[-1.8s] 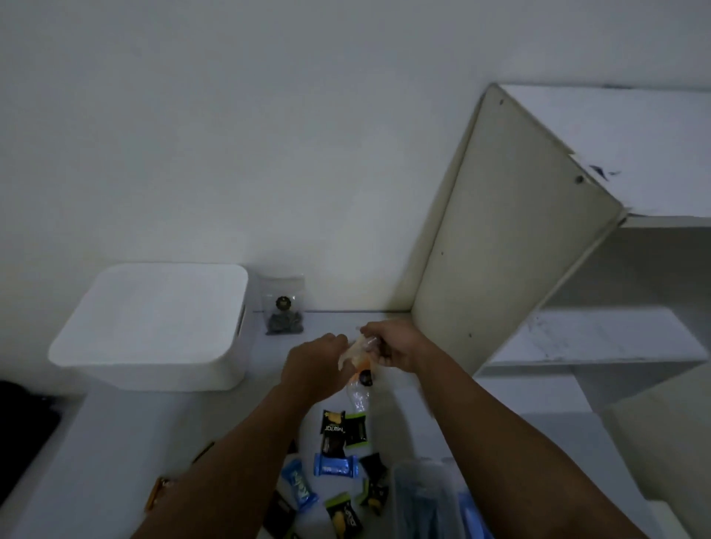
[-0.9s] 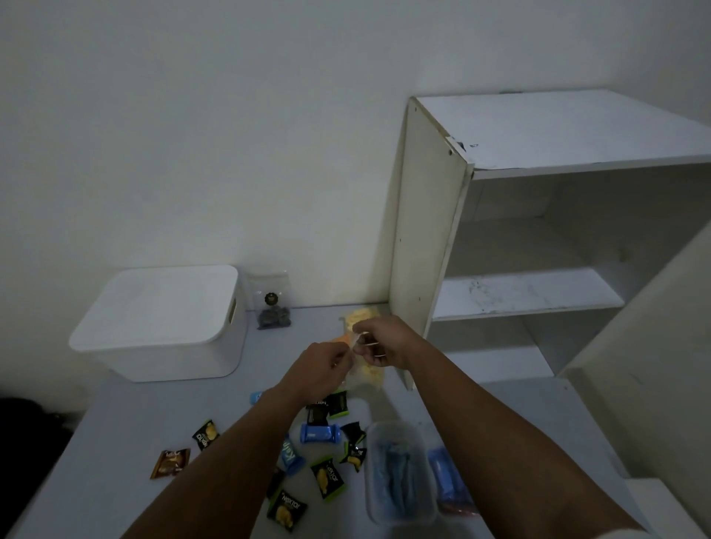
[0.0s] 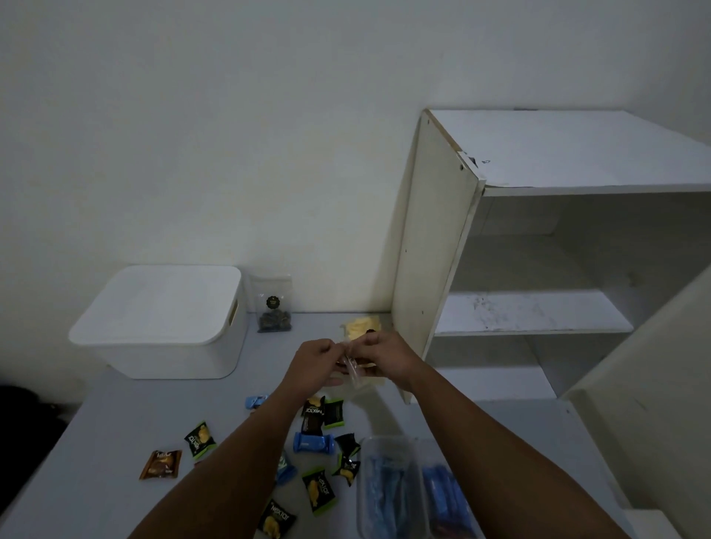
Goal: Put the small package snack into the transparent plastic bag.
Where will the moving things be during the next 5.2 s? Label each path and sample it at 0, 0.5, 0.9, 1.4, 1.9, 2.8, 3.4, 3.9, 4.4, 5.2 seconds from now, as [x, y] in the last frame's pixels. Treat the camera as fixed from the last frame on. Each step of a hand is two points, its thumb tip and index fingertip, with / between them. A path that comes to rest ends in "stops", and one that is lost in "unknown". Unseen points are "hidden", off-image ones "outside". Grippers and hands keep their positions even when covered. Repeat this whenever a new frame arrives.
clear zip bag of neatly aligned yellow sticks: [355, 370] [358, 367] [354, 357] [347, 358] [346, 344] [342, 365] [308, 381] [225, 393] [195, 405] [240, 385]
left hand: [343, 345]/[347, 362] [343, 355]/[331, 370] [340, 344]/[331, 356] [336, 337]/[343, 339] [336, 345]/[340, 334] [320, 325]/[330, 335] [295, 338]/[299, 348] [215, 341]/[217, 352] [188, 350]/[190, 361] [235, 334]/[241, 345]
right hand: [348, 352]/[346, 354] [366, 351]/[355, 358] [367, 349]/[353, 341] [353, 356]/[351, 334] [342, 357]/[335, 330] [344, 327]/[346, 328] [306, 337]/[309, 344] [237, 349]/[244, 353] [212, 359]/[215, 367] [265, 347]/[267, 357]

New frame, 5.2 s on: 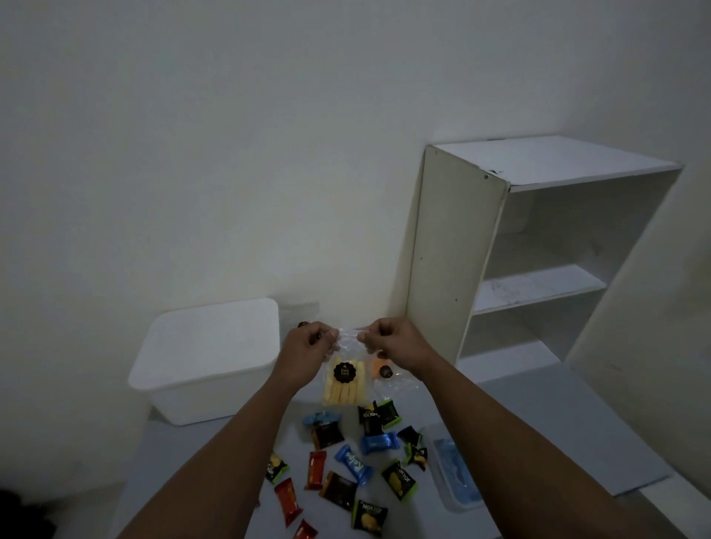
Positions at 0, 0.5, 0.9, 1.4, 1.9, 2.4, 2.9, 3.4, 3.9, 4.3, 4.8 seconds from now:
clear zip bag of neatly aligned yellow sticks: [345, 373] [385, 356] [406, 360] [425, 354] [433, 353] [432, 349] [424, 354] [426, 346] [422, 336] [426, 339] [427, 345]
left hand: [331, 332]/[337, 341] [360, 328]/[364, 335] [378, 334]/[384, 337] [401, 328]/[408, 332] [412, 324]/[415, 332] [409, 323]/[410, 333] [397, 327]/[401, 340] [396, 323]/[400, 334] [400, 318]/[405, 328] [413, 322]/[416, 328] [419, 329]/[420, 333]
right hand: [360, 337]/[365, 343] [397, 325]/[399, 331] [409, 332]/[411, 334] [418, 330]/[422, 334] [424, 327]/[427, 330] [422, 324]/[425, 329] [425, 328]/[429, 334] [416, 329]/[414, 329] [414, 321]/[412, 326] [417, 318]/[421, 326] [424, 325]/[424, 328]

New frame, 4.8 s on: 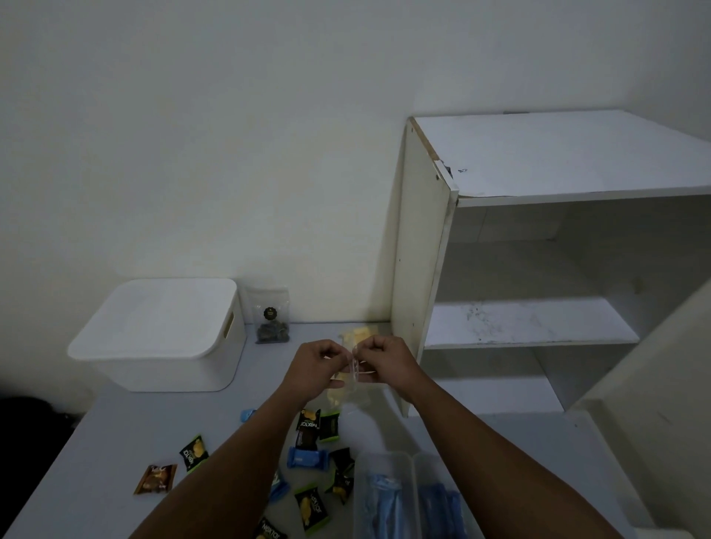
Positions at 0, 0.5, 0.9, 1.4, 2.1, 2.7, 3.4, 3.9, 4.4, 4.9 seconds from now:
clear zip bag of neatly aligned yellow sticks: [342, 381] [342, 380] [326, 368] [299, 357] [291, 329] [299, 312] [300, 319] stops
left hand: [348, 356]/[350, 361] [341, 357]/[345, 366] [322, 349]/[324, 357] [289, 327]/[294, 317] [278, 317]/[283, 320] [290, 313]/[293, 320] [287, 322]/[289, 320] [297, 330]/[299, 331] [327, 378]/[325, 373] [331, 387]/[329, 386]
right hand: [355, 353]/[354, 356] [347, 367]/[345, 361] [339, 373]/[335, 366] [323, 348]/[318, 351] [314, 318]/[312, 317] [314, 303]/[309, 304] [322, 322]/[315, 318] [345, 328]/[346, 324] [374, 396]/[371, 401] [358, 399]/[353, 402]

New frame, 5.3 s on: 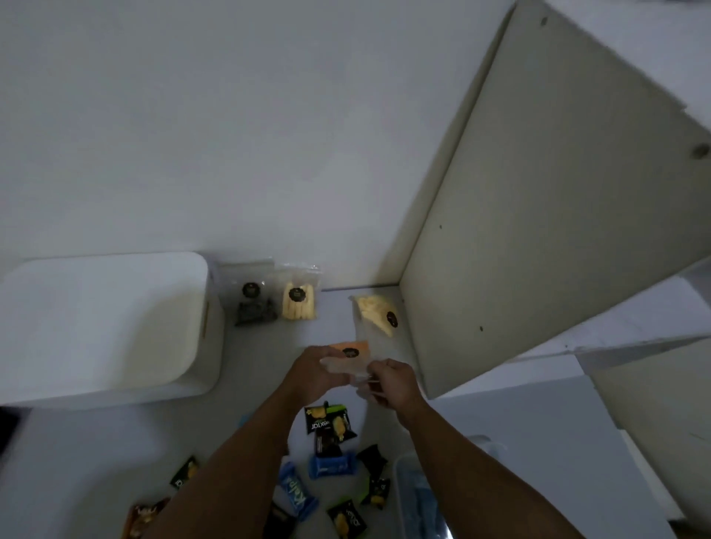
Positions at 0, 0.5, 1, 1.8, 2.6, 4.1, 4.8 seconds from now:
clear zip bag of orange snacks: [350, 358] [317, 394] [303, 406] [288, 378] [287, 388] stops
left hand: [357, 387]/[346, 366] [310, 377]/[317, 387] [287, 394]/[279, 413] [262, 362]/[265, 362] [259, 350]/[263, 367] [261, 349]/[265, 362] [258, 351]/[262, 359]
right hand: [369, 373]/[368, 379] [322, 362]/[332, 374] [315, 390]/[319, 394] [291, 355]/[290, 360] [282, 357]/[287, 357] [298, 358]/[306, 363] [298, 357]/[304, 365]

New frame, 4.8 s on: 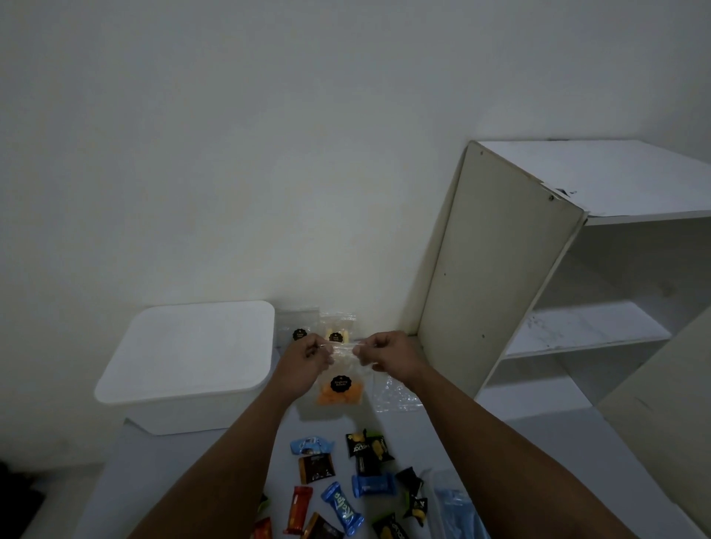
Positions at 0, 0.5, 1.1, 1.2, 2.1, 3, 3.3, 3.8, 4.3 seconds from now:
clear zip bag of orange snacks: [341, 383] [340, 381] [342, 389] [343, 389] [336, 388] [341, 397] [339, 392] [343, 401] [337, 391]
left hand: [326, 349]/[329, 355] [322, 348]/[325, 355] [331, 354]/[336, 360] [331, 356]/[336, 362] [320, 353]/[322, 364] [322, 360]/[329, 367] [331, 362]/[336, 371] [336, 372]/[340, 383] [331, 362]/[333, 371]
right hand: [356, 350]/[360, 355] [361, 348]/[369, 355] [354, 356]/[357, 360] [352, 357]/[355, 362] [352, 360]/[359, 368] [338, 369]/[333, 369] [336, 365]/[337, 369] [348, 373]/[347, 381] [348, 388]/[345, 380]

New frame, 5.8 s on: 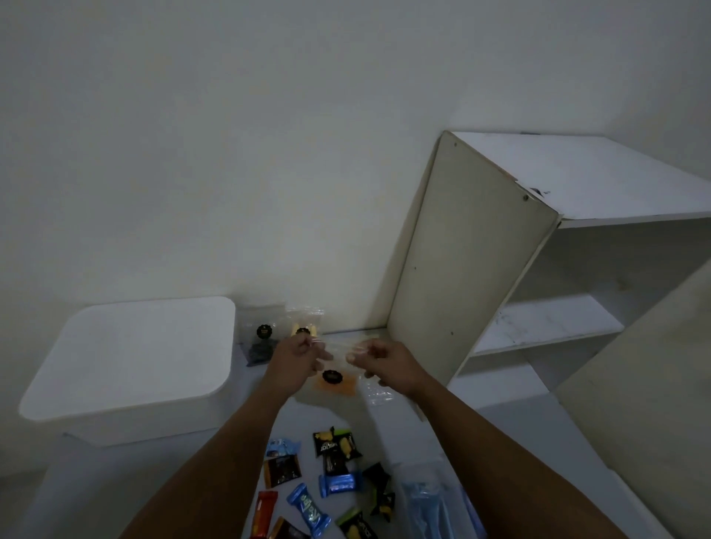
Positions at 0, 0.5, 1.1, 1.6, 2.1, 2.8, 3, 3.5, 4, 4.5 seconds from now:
clear zip bag of orange snacks: [334, 374] [330, 355] [340, 342] [341, 332] stops
clear zip bag of jumbled yellow snacks: [368, 355] [368, 355] [368, 355] [368, 355] [380, 361] [369, 377] [366, 389] [351, 397] [323, 414] [300, 394]
left hand: [321, 346]/[322, 351] [318, 351]/[317, 355] [324, 347]/[328, 342] [327, 337]/[325, 332] [363, 392]/[354, 383] [354, 367]/[341, 356] [352, 373]/[332, 358] [336, 396]/[328, 388] [329, 387]/[325, 395] [287, 392]/[279, 398]
right hand: [352, 354]/[354, 353] [348, 335]/[345, 341] [356, 328]/[353, 330] [355, 334]/[361, 325] [381, 385]/[389, 373] [383, 384]/[379, 388] [380, 387]/[378, 393] [364, 394]/[361, 395] [336, 382]/[340, 369] [337, 388]/[322, 389]

